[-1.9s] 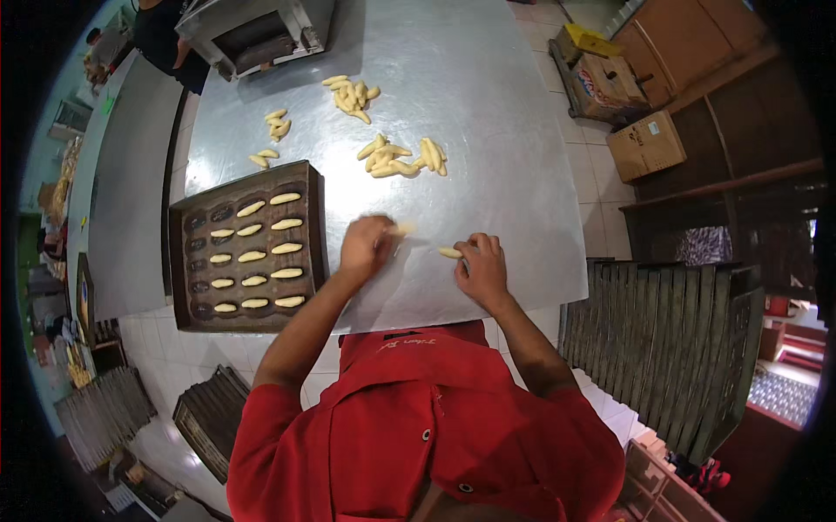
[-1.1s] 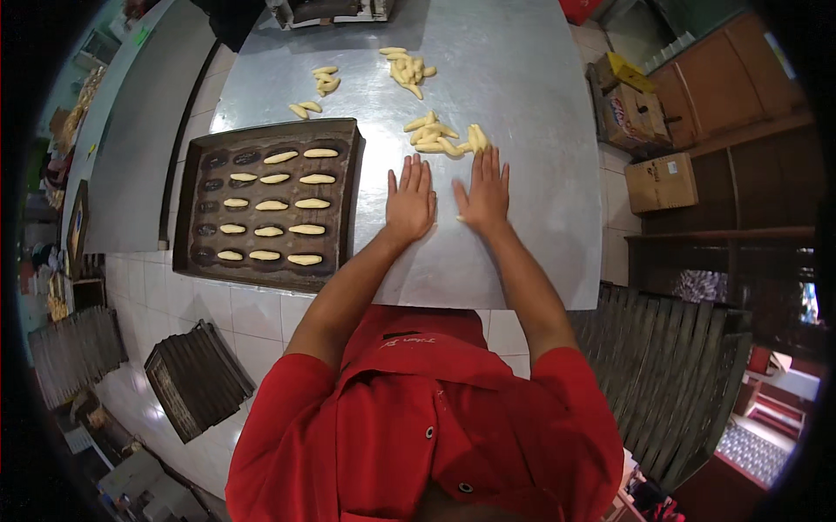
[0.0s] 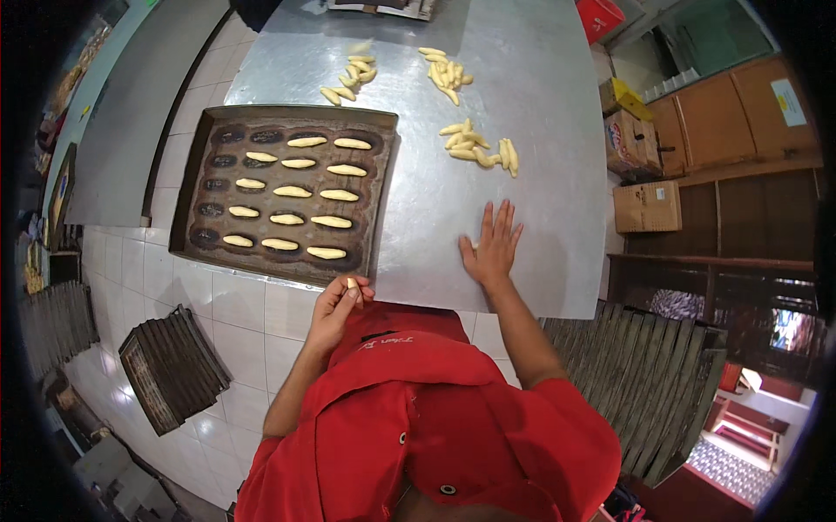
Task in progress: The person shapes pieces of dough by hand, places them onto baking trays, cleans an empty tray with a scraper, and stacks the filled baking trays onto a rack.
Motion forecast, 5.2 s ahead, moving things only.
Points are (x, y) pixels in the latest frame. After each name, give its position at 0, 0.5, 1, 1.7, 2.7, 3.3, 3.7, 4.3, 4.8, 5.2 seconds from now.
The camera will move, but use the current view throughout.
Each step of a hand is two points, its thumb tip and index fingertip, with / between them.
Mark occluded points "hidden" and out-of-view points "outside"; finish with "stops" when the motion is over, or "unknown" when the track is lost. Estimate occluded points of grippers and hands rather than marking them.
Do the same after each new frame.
elongated dough piece: (351, 284) (302, 296) (243, 272) (179, 236) (203, 238) stops
elongated dough piece: (499, 228) (496, 227) (254, 135) (268, 134) stops
elongated dough piece: hidden hidden hidden hidden hidden (445, 243) (428, 256) (398, 277) (372, 297) (395, 273)
elongated dough piece: hidden hidden hidden hidden (519, 177) (541, 248) (534, 239) (522, 226) stops
elongated dough piece: hidden hidden hidden hidden hidden (465, 154) (465, 154) (459, 153) (450, 235) (451, 226)
left hand: (357, 290)/(367, 283) (295, 290)/(311, 285) (248, 271)/(264, 270) (126, 240)/(132, 207) (459, 147)/(458, 138) (425, 235)/(431, 225) (458, 247)/(462, 213) (439, 253)/(440, 223) (366, 289)/(371, 276) (403, 269)/(406, 264)
right hand: (466, 232)/(494, 200) (503, 228)/(506, 219) (275, 143)/(274, 130) (197, 245)/(189, 235) (493, 185)/(493, 172) (516, 252)/(517, 237) (481, 254)/(503, 223) (472, 158)/(481, 147) (459, 231)/(461, 219) (401, 289)/(408, 242)

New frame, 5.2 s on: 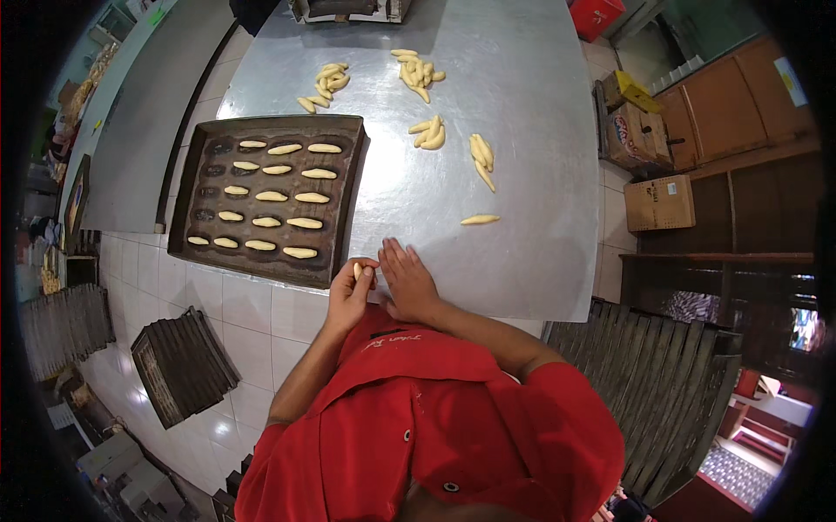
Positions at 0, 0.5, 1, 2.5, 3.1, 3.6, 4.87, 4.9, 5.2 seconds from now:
elongated dough piece: (358, 271) (312, 243) (268, 215) (212, 169) (213, 168) (213, 168) (224, 167) stops
elongated dough piece: (479, 219) (479, 219) (338, 196) (203, 219) stops
elongated dough piece: (425, 225) (428, 215) (303, 209) (208, 196) stops
elongated dough piece: hidden hidden hidden hidden (484, 156) (463, 143) (454, 209) (452, 207) (285, 173)
left hand: (371, 268)/(376, 264) (428, 221)/(429, 213) (274, 196)/(285, 195) (214, 177)/(216, 160) (272, 213)/(277, 198) (313, 227)/(316, 216) (222, 169)/(223, 164) (222, 170)/(223, 164) (225, 178)/(227, 169)
right hand: (379, 289)/(384, 242) (477, 199)/(477, 187) (368, 203)/(361, 192) (326, 195)/(323, 190) (494, 168)/(499, 167) (473, 164)/(474, 157) (465, 214)/(468, 207) (462, 211)/(465, 204) (302, 174)/(298, 164)

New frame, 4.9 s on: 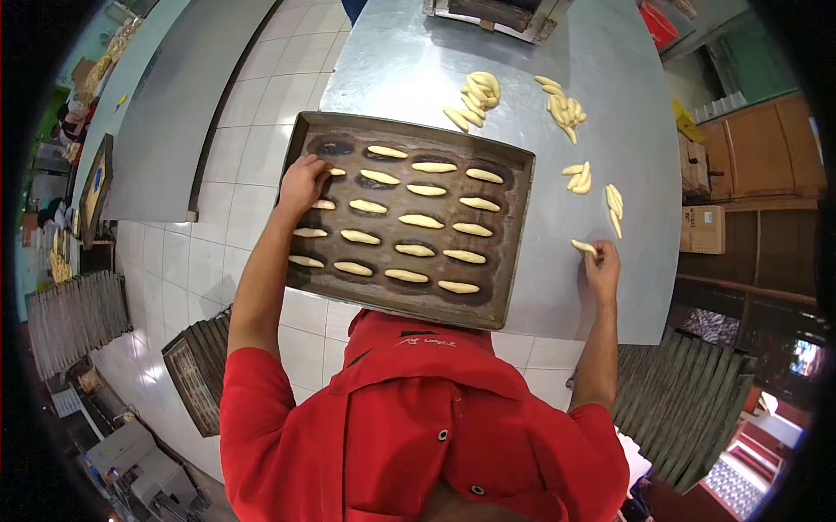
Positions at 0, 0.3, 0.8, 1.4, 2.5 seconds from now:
dark metal baking tray: (402, 219) (402, 219) (402, 219) (400, 216) (379, 476)
elongated dough piece: (584, 247) (444, 199) (331, 156) stops
left hand: (326, 173)/(329, 167) (331, 184)/(333, 173) (332, 275)/(328, 261) (347, 291)/(317, 298) outside
right hand: (588, 250)/(591, 244) (461, 203)/(456, 190) (367, 155)/(366, 150) (535, 217)/(538, 204) (398, 396)/(371, 391)

